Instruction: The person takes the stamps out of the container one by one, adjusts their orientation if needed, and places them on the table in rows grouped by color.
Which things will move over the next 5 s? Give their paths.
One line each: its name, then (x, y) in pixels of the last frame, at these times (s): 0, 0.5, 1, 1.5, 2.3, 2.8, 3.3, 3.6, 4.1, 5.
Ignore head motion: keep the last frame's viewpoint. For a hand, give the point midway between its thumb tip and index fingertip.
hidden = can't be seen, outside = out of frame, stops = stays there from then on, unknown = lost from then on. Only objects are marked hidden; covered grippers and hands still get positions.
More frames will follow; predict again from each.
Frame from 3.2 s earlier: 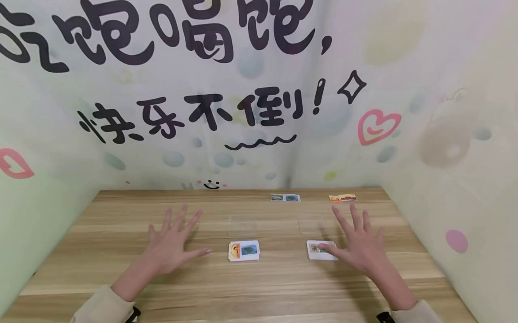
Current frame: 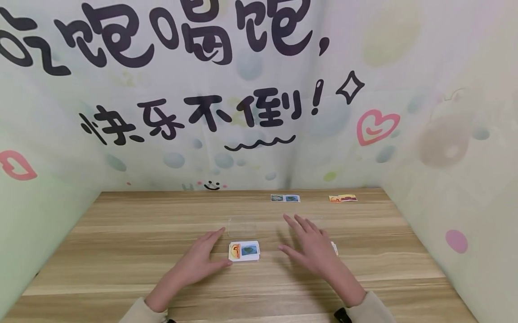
right hand: (281, 230) (274, 233) (269, 238) (264, 242) (258, 245) stops

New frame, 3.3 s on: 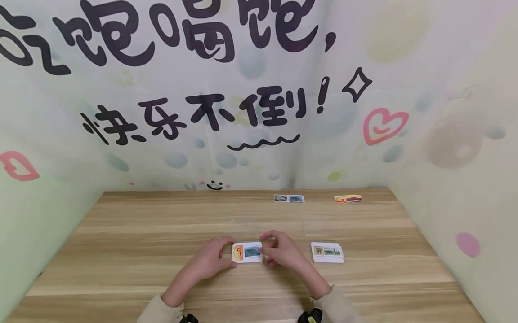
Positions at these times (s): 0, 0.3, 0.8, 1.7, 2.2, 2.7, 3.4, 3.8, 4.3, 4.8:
blue stamp: (253, 251) (253, 251) (253, 251) (255, 249) (256, 249) (256, 247) (258, 245) (259, 243) (261, 238) (263, 236)
right hand: (258, 245) (259, 245) (259, 248) (261, 248) (262, 247) (262, 245) (263, 241) (265, 239) (269, 235) (270, 234)

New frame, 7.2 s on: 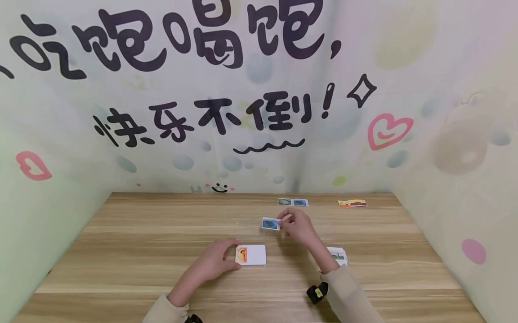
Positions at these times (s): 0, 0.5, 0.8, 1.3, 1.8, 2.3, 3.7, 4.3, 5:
blue stamp: (270, 224) (272, 221) (273, 220) (273, 218) (272, 217) (272, 215) (271, 209) stops
right hand: (278, 221) (280, 218) (280, 218) (280, 216) (279, 214) (279, 212) (278, 206) (278, 205) (278, 202)

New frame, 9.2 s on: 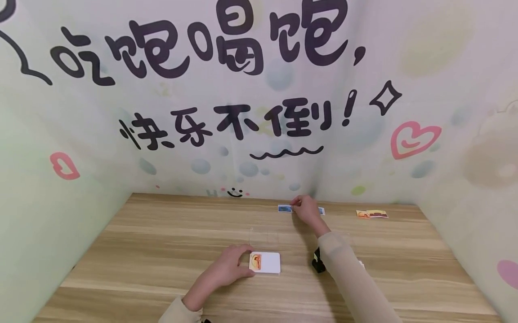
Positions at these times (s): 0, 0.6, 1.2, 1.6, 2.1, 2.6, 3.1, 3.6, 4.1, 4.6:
right hand: (291, 206) (291, 205) (288, 207) (287, 210) (283, 217) (278, 227) (271, 236) (266, 243) (260, 252) (258, 257)

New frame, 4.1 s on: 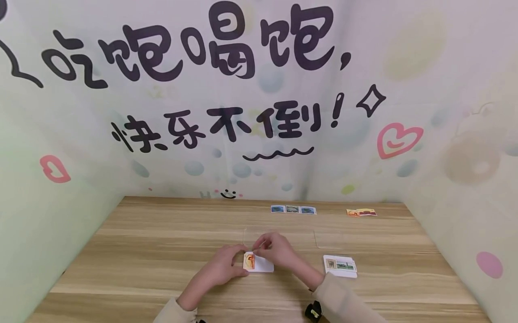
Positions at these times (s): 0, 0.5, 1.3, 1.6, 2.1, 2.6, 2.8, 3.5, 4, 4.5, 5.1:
orange and yellow stamp: (249, 261) (249, 261) (250, 261) (250, 261) (249, 261) (249, 261) (249, 261) (253, 260) (255, 260) (258, 258) (259, 255)

